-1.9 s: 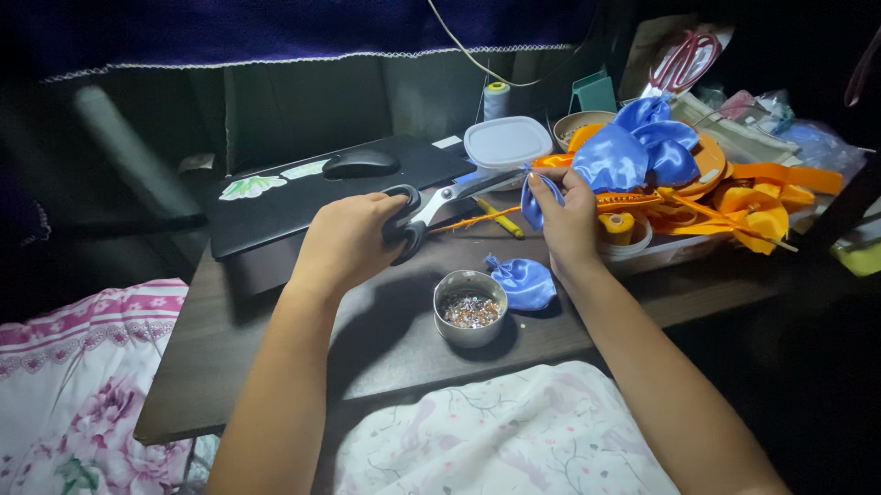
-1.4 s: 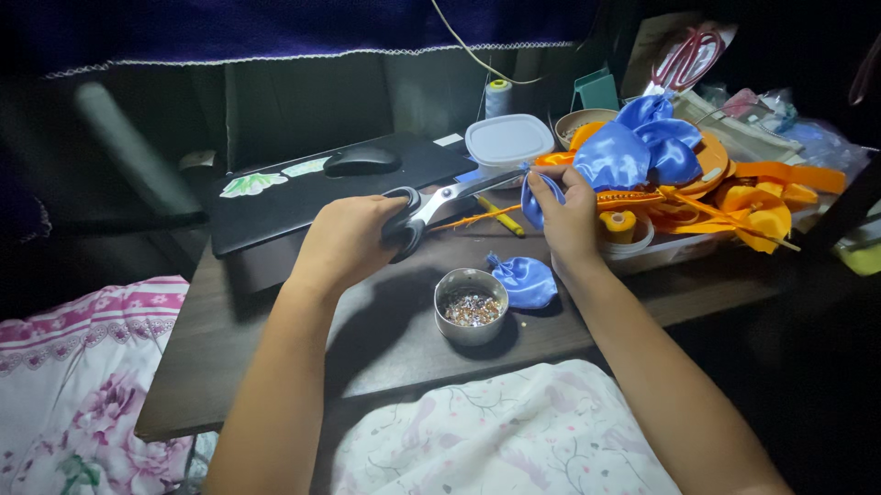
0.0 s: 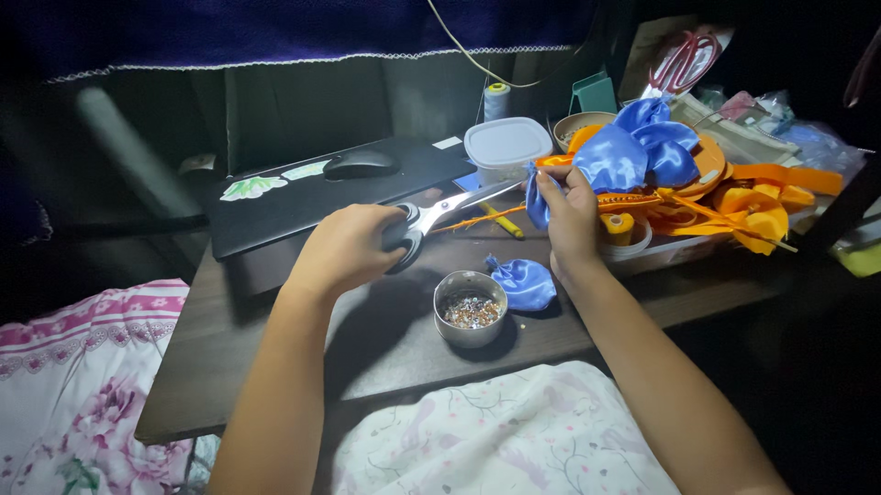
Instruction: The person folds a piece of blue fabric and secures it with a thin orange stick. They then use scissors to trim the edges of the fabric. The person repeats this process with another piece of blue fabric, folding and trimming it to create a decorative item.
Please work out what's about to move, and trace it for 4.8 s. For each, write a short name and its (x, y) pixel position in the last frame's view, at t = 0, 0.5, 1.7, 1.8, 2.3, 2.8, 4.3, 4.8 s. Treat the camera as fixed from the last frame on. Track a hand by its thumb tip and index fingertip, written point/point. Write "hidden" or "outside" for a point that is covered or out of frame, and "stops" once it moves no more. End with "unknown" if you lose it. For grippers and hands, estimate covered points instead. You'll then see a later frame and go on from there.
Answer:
black-handled metal scissors: (440, 208) (441, 248) (444, 257) stops
blue satin fabric petal: (537, 199) (517, 208) (479, 230) (478, 230) (484, 225) (482, 231) stops
left hand: (404, 252)/(402, 214) (402, 272)/(412, 247) (473, 212)/(471, 204) (473, 209)/(471, 200) (476, 201)/(476, 196) (474, 213)/(473, 206) stops
right hand: (542, 176)/(540, 172) (518, 186)/(512, 179) (485, 214)/(482, 203) (485, 215)/(484, 203) (492, 205)/(488, 197) (486, 213)/(486, 204) stops

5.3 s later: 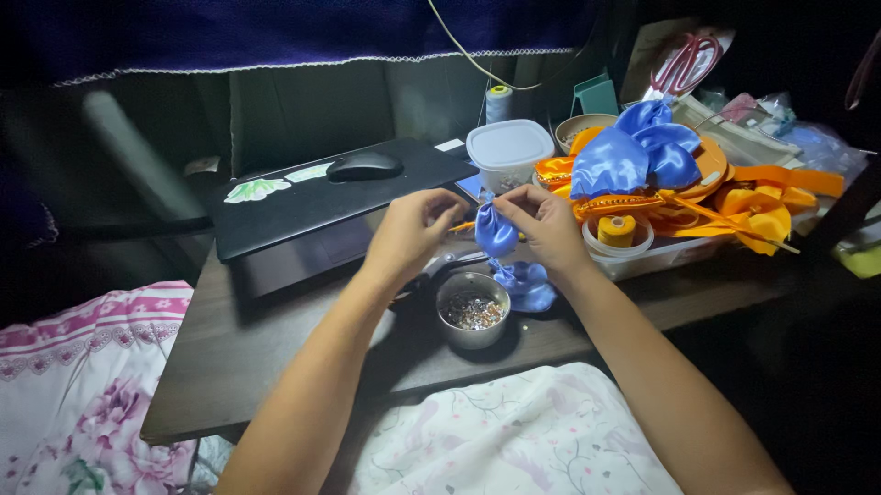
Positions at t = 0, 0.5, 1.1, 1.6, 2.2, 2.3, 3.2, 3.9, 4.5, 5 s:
black-handled metal scissors: (446, 261) (443, 263) (446, 256) (447, 212) (449, 203) stops
blue satin fabric petal: (494, 228) (502, 218) (502, 217) (525, 200) (546, 197) stops
left hand: (462, 215)/(463, 211) (402, 288)/(415, 255) (411, 288)/(408, 258) (424, 256)/(407, 231) (406, 250)/(406, 208) (405, 249)/(408, 206) (399, 249)/(402, 210) stops
right hand: (497, 206)/(495, 204) (501, 204)/(507, 191) (507, 209)/(508, 186) (531, 184)/(546, 171) (536, 181)/(546, 167) (536, 183)/(545, 169) (532, 184)/(546, 175) (527, 190)/(547, 182) (536, 180)/(546, 176) (532, 182)/(542, 180)

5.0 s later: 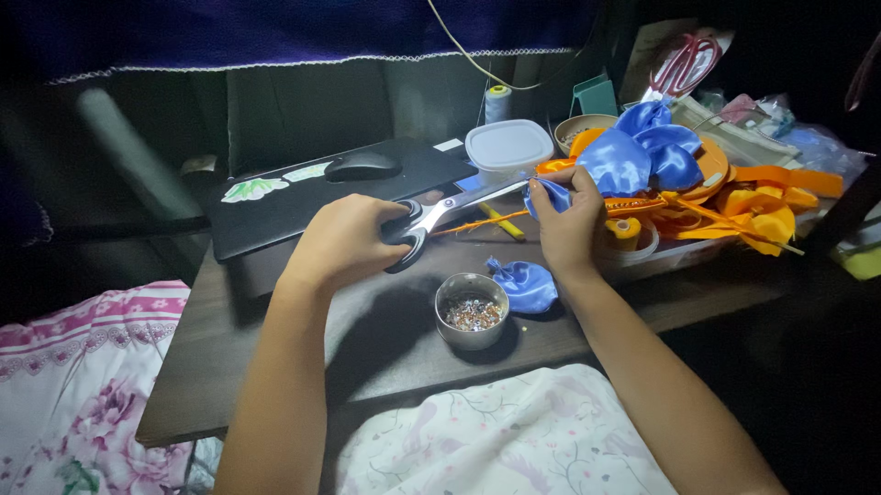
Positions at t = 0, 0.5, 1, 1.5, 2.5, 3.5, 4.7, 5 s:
black-handled metal scissors: (443, 205) (441, 206) (440, 202) (439, 204) (438, 185) (462, 167) (440, 157) (437, 156)
blue satin fabric petal: (548, 197) (541, 197) (539, 197) (536, 196) (529, 196) (479, 237) (482, 225) (479, 228)
left hand: (402, 251)/(405, 213) (402, 250)/(404, 216) (403, 245)/(399, 215) (402, 251)/(402, 216) (409, 235)/(402, 207) (452, 223)/(450, 201) (459, 213)/(440, 194) (456, 215)/(441, 200)
right hand: (532, 182)/(541, 179) (524, 187)/(538, 183) (522, 188)/(543, 177) (520, 190)/(542, 181) (519, 187)/(520, 177) (477, 220)/(480, 218) (501, 201)/(501, 197) (495, 210)/(493, 193)

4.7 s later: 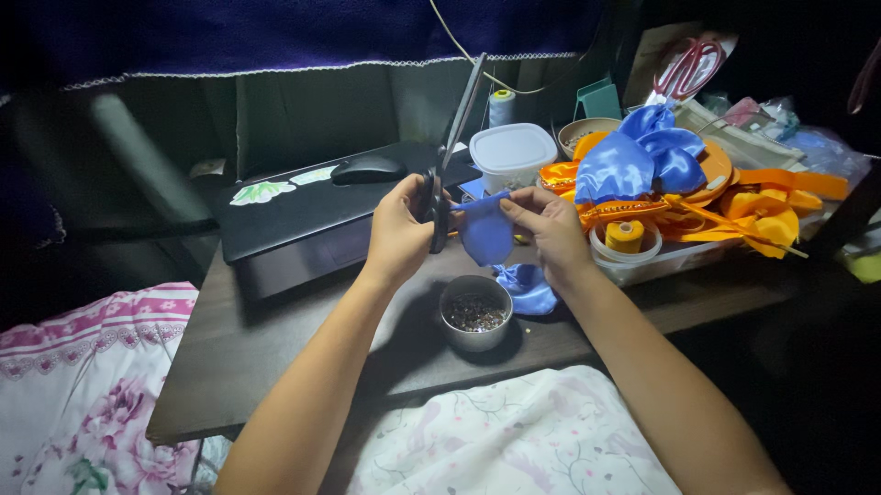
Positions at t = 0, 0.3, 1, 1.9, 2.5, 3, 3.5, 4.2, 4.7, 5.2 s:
black-handled metal scissors: (445, 161) (442, 159) (447, 223) (452, 244) (446, 245) (452, 253) stops
blue satin fabric petal: (486, 228) (483, 231) (519, 208) (507, 213) (500, 220) (484, 226) (482, 232) (485, 228) (484, 233) (479, 240)
left hand: (463, 216)/(445, 198) (460, 218)/(445, 203) (414, 255)/(420, 233) (414, 278)/(424, 244) (408, 274)/(414, 251) (444, 243)/(439, 227) (476, 226)/(466, 213) (470, 213)/(463, 211) (470, 219)/(460, 200) (480, 221)/(468, 211)
right hand: (505, 205)/(505, 201) (499, 214)/(497, 197) (531, 192)/(536, 181) (503, 211)/(516, 184) (499, 216)/(506, 191) (488, 226)/(498, 195) (483, 231)/(490, 196) (487, 226)/(487, 204) (495, 211)/(490, 209) (494, 216)/(485, 211)

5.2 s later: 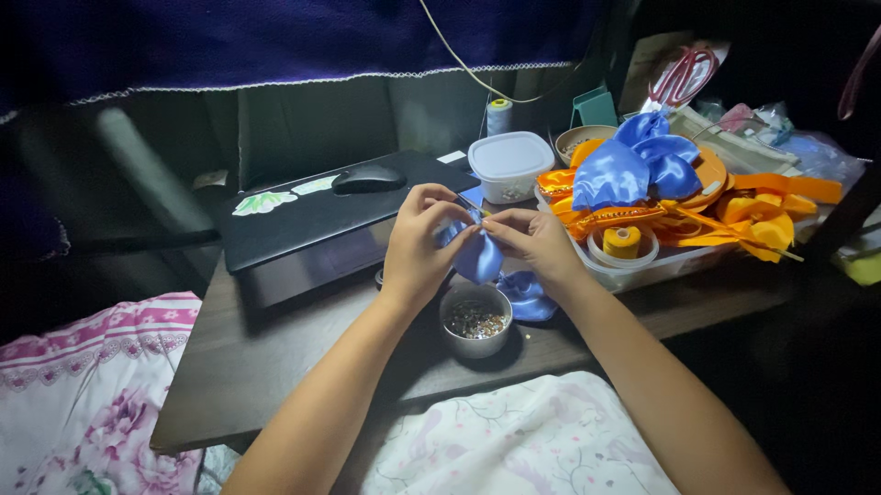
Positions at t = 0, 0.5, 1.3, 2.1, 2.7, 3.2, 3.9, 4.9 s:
blue satin fabric petal: (476, 250) (481, 253) (482, 241) (478, 246) (479, 240) (491, 221) (481, 229) (479, 235)
left hand: (477, 232)/(465, 222) (474, 231)/(467, 230) (468, 222)/(463, 223) (474, 231)/(464, 221) (463, 217)/(459, 216) (473, 233)/(469, 223) (479, 239)/(473, 234) (451, 209)/(446, 204)

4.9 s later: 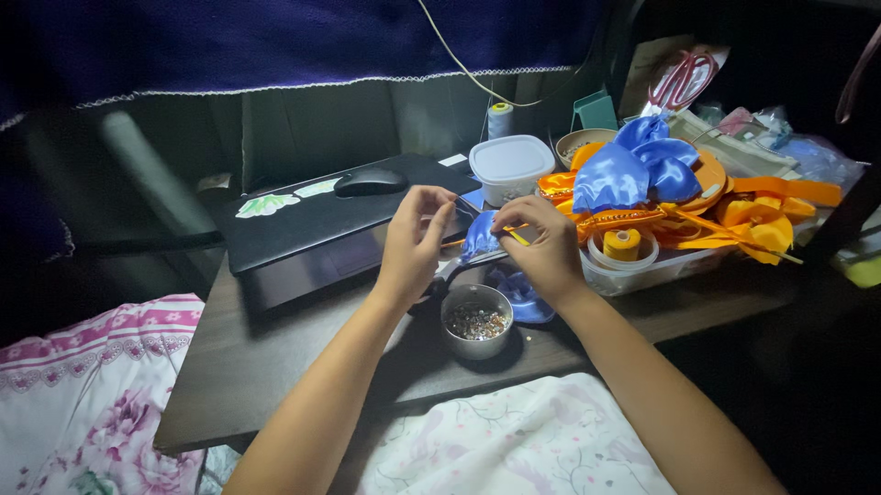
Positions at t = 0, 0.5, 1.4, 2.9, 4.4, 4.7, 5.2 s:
blue satin fabric petal: (482, 235) (486, 228) (494, 221) (493, 238) (480, 231) stops
left hand: (454, 210)/(450, 204) (484, 244)/(476, 236) (475, 227)/(470, 236) (474, 237)/(467, 223) (473, 228)/(463, 219) (475, 230)/(466, 227) (468, 223)/(460, 224)

